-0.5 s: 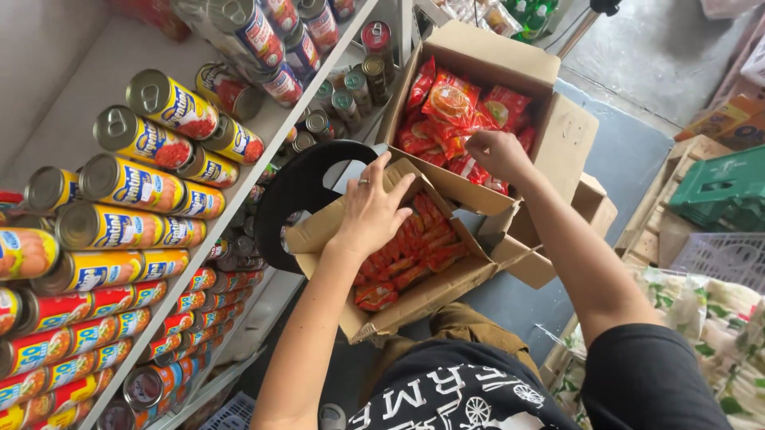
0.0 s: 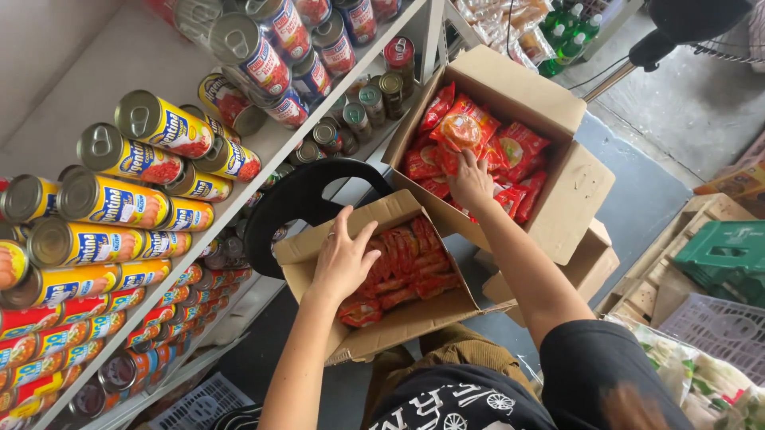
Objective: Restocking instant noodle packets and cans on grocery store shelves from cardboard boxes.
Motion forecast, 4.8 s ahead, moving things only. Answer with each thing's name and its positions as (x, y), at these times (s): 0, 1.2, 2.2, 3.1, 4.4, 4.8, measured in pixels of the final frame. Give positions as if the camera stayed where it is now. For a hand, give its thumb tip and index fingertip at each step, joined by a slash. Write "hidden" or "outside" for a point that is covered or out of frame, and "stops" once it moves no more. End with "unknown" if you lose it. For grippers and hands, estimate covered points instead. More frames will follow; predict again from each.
orange Pancit Canton noodle packet: (461, 129) (273, 307) outside outside hidden hidden
left hand: (378, 252)/(372, 222) (248, 320)/(270, 277) outside outside unknown
right hand: (450, 178)/(458, 157) (305, 265)/(297, 243) (138, 402)/(131, 394) outside unknown

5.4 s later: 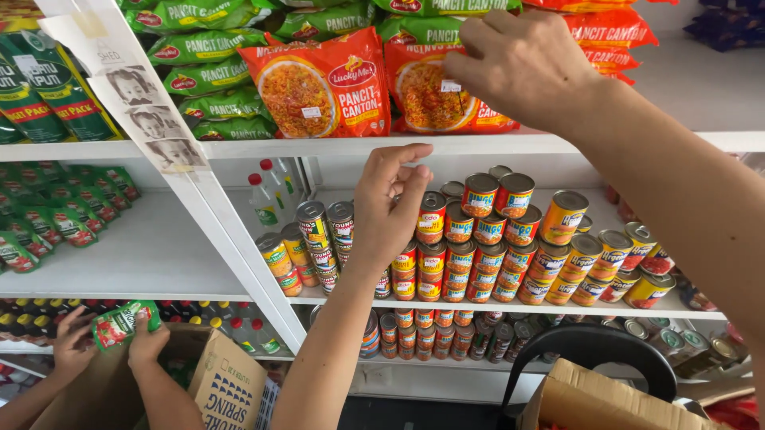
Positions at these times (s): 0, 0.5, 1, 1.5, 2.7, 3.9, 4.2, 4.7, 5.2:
orange Pancit Canton noodle packet: (454, 81) (447, 77) (469, 89) (459, 77) (474, 105) hidden hidden hidden hidden
orange Pancit Canton noodle packet: outside outside outside outside outside outside outside outside (641, 328)
left hand: (424, 168)/(427, 149) (448, 173)/(452, 149) (472, 164)/(464, 118) (473, 142)/(464, 93) (599, 187)/(628, 150) outside/(714, 428) outside/(695, 424) (690, 409)/(680, 410) (573, 319)/(581, 320)
right hand: (467, 66)/(472, 65) (481, 88)/(473, 64) (499, 118)/(538, 75) (484, 83)/(494, 87) (664, 168)/(688, 156) outside outside (764, 427)/outside (605, 413)/(605, 390)

